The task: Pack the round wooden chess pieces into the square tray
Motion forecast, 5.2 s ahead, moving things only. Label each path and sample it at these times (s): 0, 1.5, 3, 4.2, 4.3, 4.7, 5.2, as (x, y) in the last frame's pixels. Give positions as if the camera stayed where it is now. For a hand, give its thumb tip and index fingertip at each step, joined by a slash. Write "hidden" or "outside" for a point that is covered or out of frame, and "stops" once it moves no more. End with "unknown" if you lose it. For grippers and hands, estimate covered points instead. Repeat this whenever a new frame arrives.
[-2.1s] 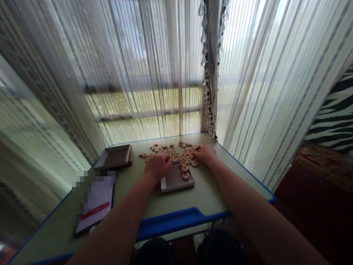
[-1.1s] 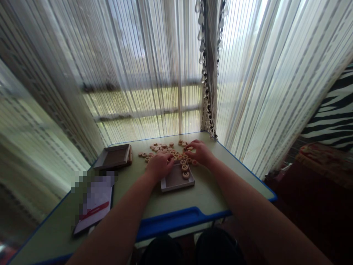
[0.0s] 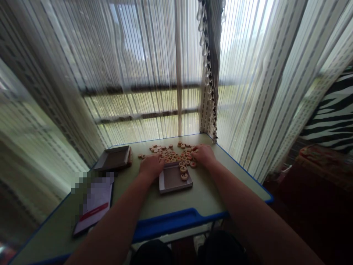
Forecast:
left hand: (164, 158)/(162, 156) (163, 160)/(164, 159) (175, 159)/(174, 157) (174, 158)/(176, 156) (174, 158)/(175, 157) (175, 158)/(177, 157) (170, 164)/(171, 160)
right hand: (192, 152)/(193, 150) (192, 153)/(193, 152) (178, 157)/(177, 156) (178, 160)/(175, 153) (178, 161)/(174, 154) (176, 163)/(174, 155) (180, 152)/(180, 149)

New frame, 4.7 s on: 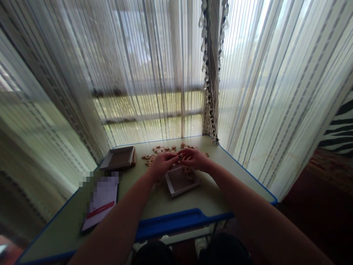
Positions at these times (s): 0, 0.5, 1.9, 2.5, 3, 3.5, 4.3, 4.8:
square cardboard tray: (182, 182) (182, 182) (177, 177) stops
round wooden chess piece: (190, 177) (190, 177) (190, 177) (182, 174) stops
left hand: (179, 158)/(180, 158) (174, 164)/(175, 161) (168, 163)/(172, 161) stops
right hand: (180, 163)/(178, 156) (184, 153)/(183, 150) (184, 168)/(182, 163) (185, 175)/(181, 169) (185, 176)/(182, 169) (185, 177)/(183, 170) (186, 175)/(183, 172) (186, 174)/(184, 169)

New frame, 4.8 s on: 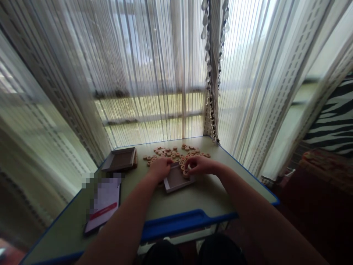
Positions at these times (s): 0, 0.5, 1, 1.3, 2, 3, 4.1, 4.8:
round wooden chess piece: hidden hidden hidden hidden hidden hidden (212, 140) (199, 145)
left hand: (170, 164)/(174, 163) (172, 164)/(176, 162) (165, 157)/(163, 160) (166, 158)/(163, 159) stops
right hand: (189, 175)/(186, 170) (194, 151)/(194, 151) (199, 151)/(201, 152) (200, 150)/(202, 152) (191, 155)/(189, 152) (191, 155)/(188, 152) (207, 142)/(203, 140) (197, 147)/(197, 140)

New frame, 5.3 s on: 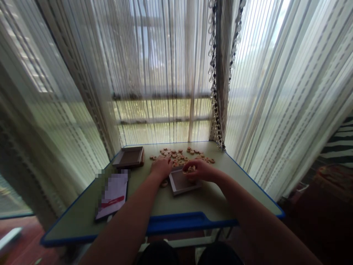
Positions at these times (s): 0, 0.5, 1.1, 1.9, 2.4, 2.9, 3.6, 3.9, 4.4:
round wooden chess piece: (186, 171) (181, 179) (182, 180) (189, 182) hidden hidden (194, 183) stops
right hand: (187, 176)/(184, 170) (183, 184)/(180, 179) (183, 180)/(181, 178) (189, 186)/(187, 182) (192, 184)/(188, 184) (192, 185)/(188, 184) (192, 179)/(189, 179) (192, 174)/(190, 173) (193, 185)/(187, 174)

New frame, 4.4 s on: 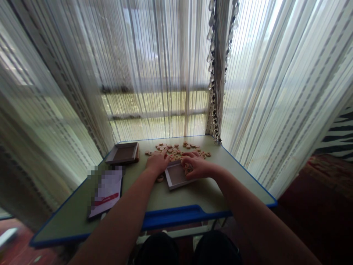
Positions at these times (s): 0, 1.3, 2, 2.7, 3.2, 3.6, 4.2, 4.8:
right hand: (190, 179)/(184, 169) (192, 152)/(188, 150) (204, 151)/(202, 150) (200, 153)/(200, 152) (194, 157)/(191, 155) (199, 155)/(196, 152) (208, 150)/(205, 148) (205, 153)/(203, 152)

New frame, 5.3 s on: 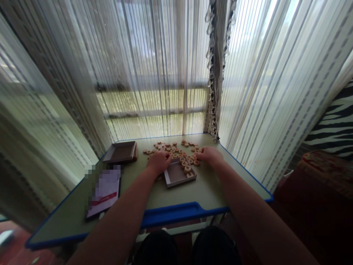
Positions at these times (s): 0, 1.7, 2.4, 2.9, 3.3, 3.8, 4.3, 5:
left hand: (172, 157)/(170, 159) (158, 144)/(161, 153) unknown
right hand: (197, 155)/(201, 156) (198, 154)/(199, 156) (197, 154)/(199, 156) (197, 154)/(199, 156) (197, 154)/(199, 156) (197, 154)/(198, 156) (197, 154)/(199, 157) (185, 160)/(186, 153)

